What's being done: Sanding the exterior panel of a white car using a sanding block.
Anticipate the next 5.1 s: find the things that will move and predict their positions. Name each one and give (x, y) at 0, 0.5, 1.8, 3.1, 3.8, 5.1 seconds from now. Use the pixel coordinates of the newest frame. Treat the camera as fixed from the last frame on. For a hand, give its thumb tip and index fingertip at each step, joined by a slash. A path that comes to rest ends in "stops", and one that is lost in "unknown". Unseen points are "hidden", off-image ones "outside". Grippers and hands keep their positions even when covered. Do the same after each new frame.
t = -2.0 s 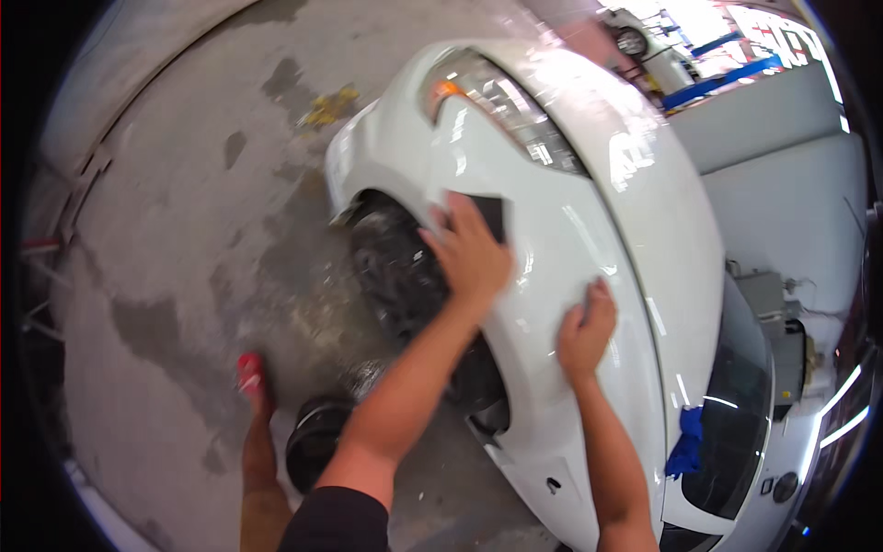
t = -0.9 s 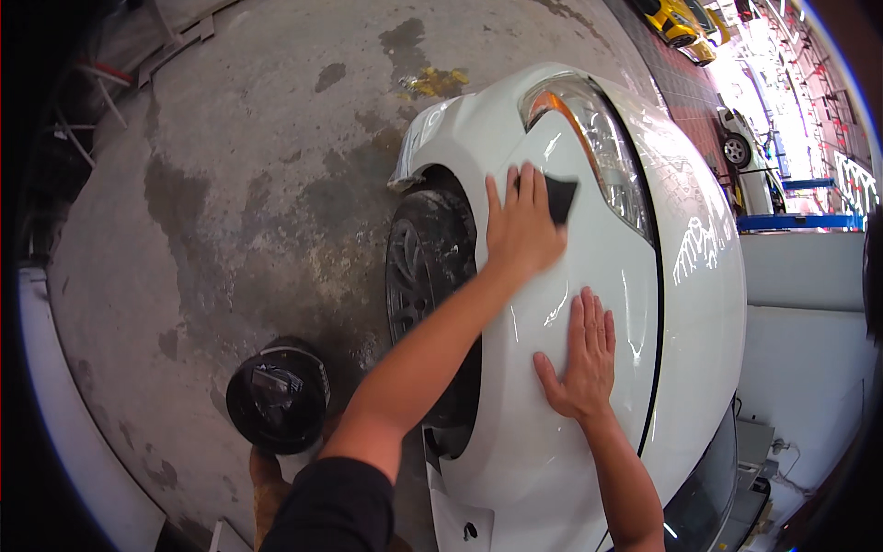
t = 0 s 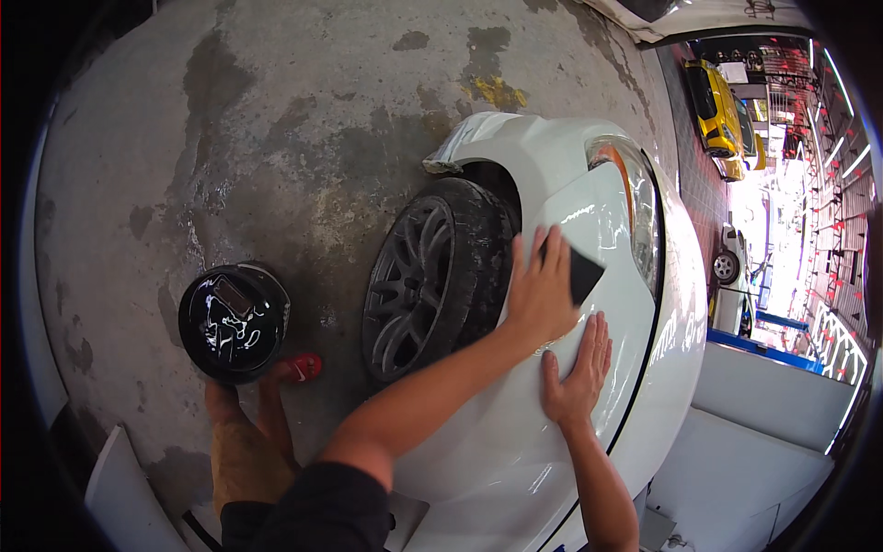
black sandpaper sanding block: (574, 275) (575, 227) (564, 254) (530, 301) (537, 279) (538, 281)
left hand: (573, 290)/(557, 231) (578, 257)/(554, 204) (575, 268)/(555, 226) (544, 304)/(525, 265) (546, 287)/(540, 245) (555, 298)/(524, 266)

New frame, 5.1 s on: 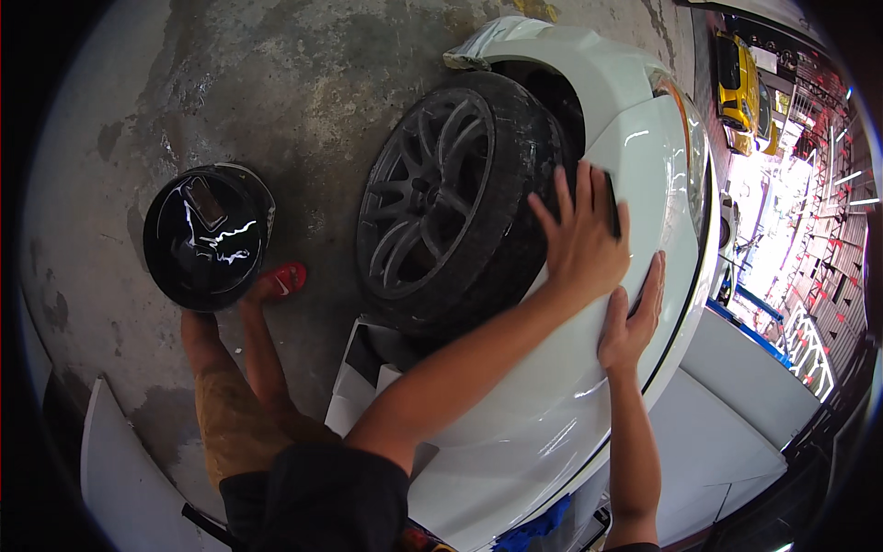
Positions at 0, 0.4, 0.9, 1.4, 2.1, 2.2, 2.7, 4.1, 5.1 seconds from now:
black sandpaper sanding block: (603, 207) (609, 230) (621, 156) (601, 243) (578, 272) (522, 374) (476, 411) (491, 378) (601, 203)
left hand: (621, 231)/(587, 187) (626, 226)/(594, 182) (631, 182)/(609, 135) (614, 249)/(605, 188) (573, 317)/(583, 258) (532, 381)/(545, 331) (479, 419)/(499, 384) (512, 388)/(507, 337) (620, 235)/(588, 176)
right hand: (620, 291)/(660, 258) (623, 294)/(663, 260) (614, 293)/(657, 257) (619, 293)/(661, 259) (626, 266)/(664, 239) (630, 268)/(667, 243) (637, 261)/(673, 239) (640, 263)/(675, 238) (624, 284)/(662, 251)

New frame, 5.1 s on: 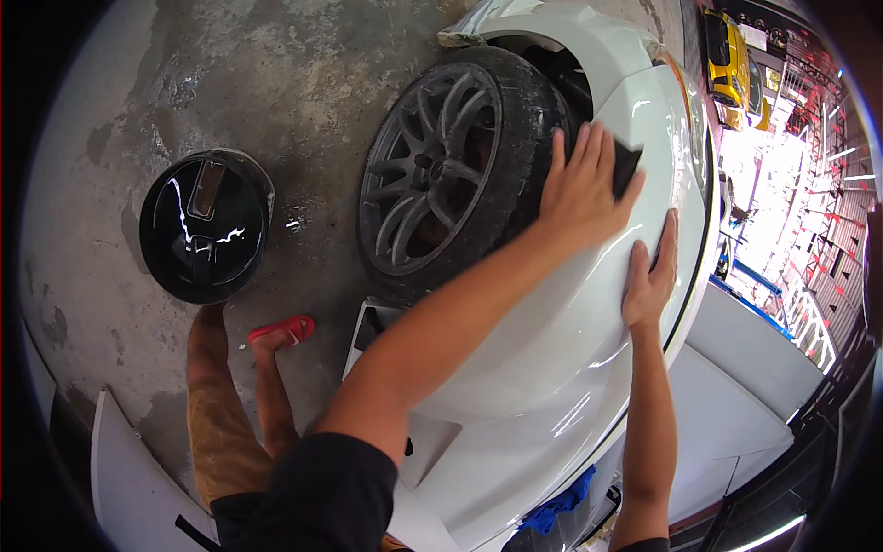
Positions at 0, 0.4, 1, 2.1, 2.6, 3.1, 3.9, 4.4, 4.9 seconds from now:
black sandpaper sanding block: (615, 166) (625, 162) (604, 246) (509, 346) (470, 366) (465, 385) (511, 359) (596, 261) (510, 359)
left hand: (635, 196)/(601, 140) (645, 192)/(609, 134) (615, 263)/(605, 200) (502, 370)/(504, 324) (490, 370)/(493, 327) (481, 388)/(487, 346) (525, 363)/(544, 316) (606, 276)/(607, 214) (538, 364)/(543, 307)
right hand: (641, 245)/(674, 212) (640, 250)/(675, 216) (643, 243)/(676, 215) (671, 213)/(688, 189) (664, 220)/(690, 194) (658, 220)/(686, 197) (652, 234)/(682, 211) (646, 247)/(678, 217) (646, 256)/(678, 223)

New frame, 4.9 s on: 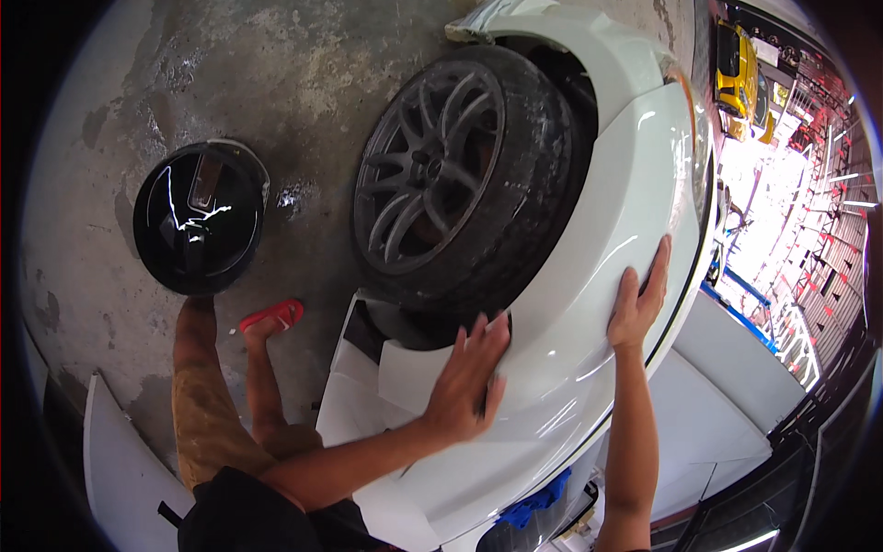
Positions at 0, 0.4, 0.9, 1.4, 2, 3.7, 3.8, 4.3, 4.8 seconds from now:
black sandpaper sanding block: (487, 366) (482, 377) (422, 377) (461, 378) (405, 335) (439, 363) (457, 353) (515, 329) (555, 340)
left hand: (514, 370)/(522, 317) (495, 387)/(494, 341) (443, 390)/(442, 359) (468, 389)/(446, 350) (432, 348)/(408, 332) (455, 367)/(433, 324) (478, 365)/(459, 314) (509, 347)/(524, 306) (553, 350)/(585, 316)
right hand: (629, 269)/(665, 238) (651, 251)/(676, 227) (662, 228)/(678, 204) (669, 219)/(681, 194) (656, 216)/(680, 195) (641, 226)/(670, 205) (637, 224)/(667, 203) (634, 233)/(665, 212) (629, 233)/(663, 213)

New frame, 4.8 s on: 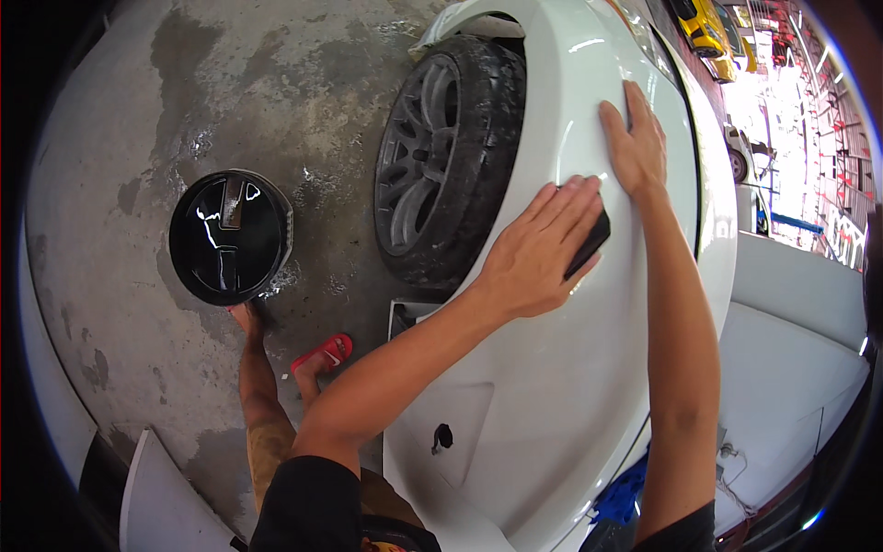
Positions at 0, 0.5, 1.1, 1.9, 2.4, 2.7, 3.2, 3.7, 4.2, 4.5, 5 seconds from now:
black sandpaper sanding block: (584, 240) (559, 293) (542, 313) (578, 183) (561, 82) (534, 76) (543, 2) (501, 303) (227, 296) (284, 247) (263, 232)
left hand: (588, 258)/(600, 197) (558, 321)/(572, 265) (543, 329)/(559, 274) (590, 199)/(592, 151) (573, 96)/(567, 61) (563, 71)/(535, 46) (561, 14)/(535, 0) (492, 331)/(522, 287) (218, 273)/(227, 291) (182, 272)/(188, 285) (253, 214)/(273, 221)
right hand: (606, 109)/(634, 89) (613, 114)/(629, 94) (666, 117)/(650, 106) (647, 138)/(638, 125) (606, 125)/(622, 111) (600, 129)/(623, 117) (599, 110)/(618, 98) (691, 152)/(672, 122) (220, 301)/(212, 302) (269, 236)/(290, 232) (281, 230)/(258, 202)

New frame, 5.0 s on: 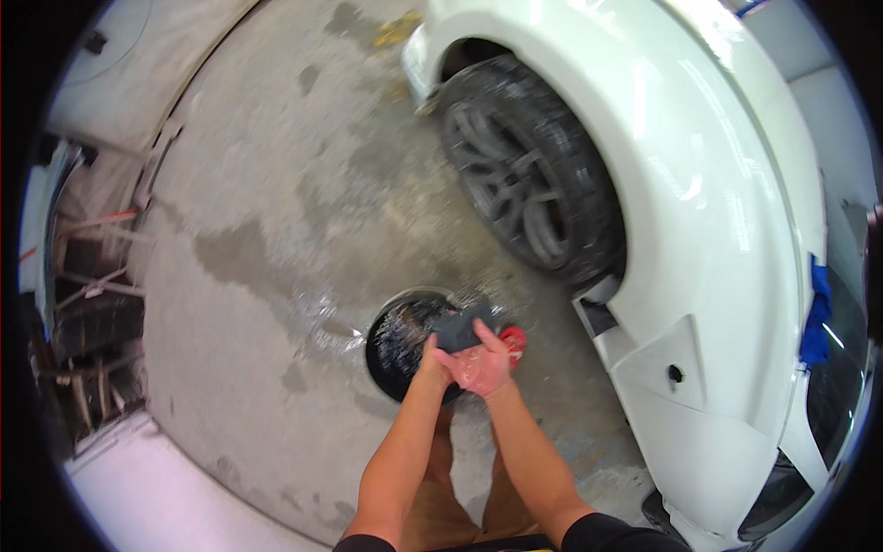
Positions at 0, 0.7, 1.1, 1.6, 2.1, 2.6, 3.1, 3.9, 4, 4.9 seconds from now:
black sandpaper sanding block: (462, 328) (661, 163) (683, 213) (673, 143) (682, 207) (652, 190) (673, 303) (704, 228) (711, 242) (656, 69)
left hand: (438, 320)/(456, 313) (619, 173)/(590, 150) (626, 174)/(600, 156) (548, 268)/(546, 259) (469, 374)/(474, 372) (423, 379)/(427, 378) (416, 393)/(420, 393) (454, 385)/(455, 385) (464, 383)/(465, 382) (483, 355)/(484, 358)
right hand: (484, 319)/(452, 315) (660, 184)/(654, 126) (689, 229)/(673, 178) (675, 163)/(665, 103) (672, 221)/(695, 170) (629, 229)/(684, 185) (654, 311)/(696, 286) (698, 246)/(709, 190) (709, 249)/(715, 192) (661, 88)/(635, 42)

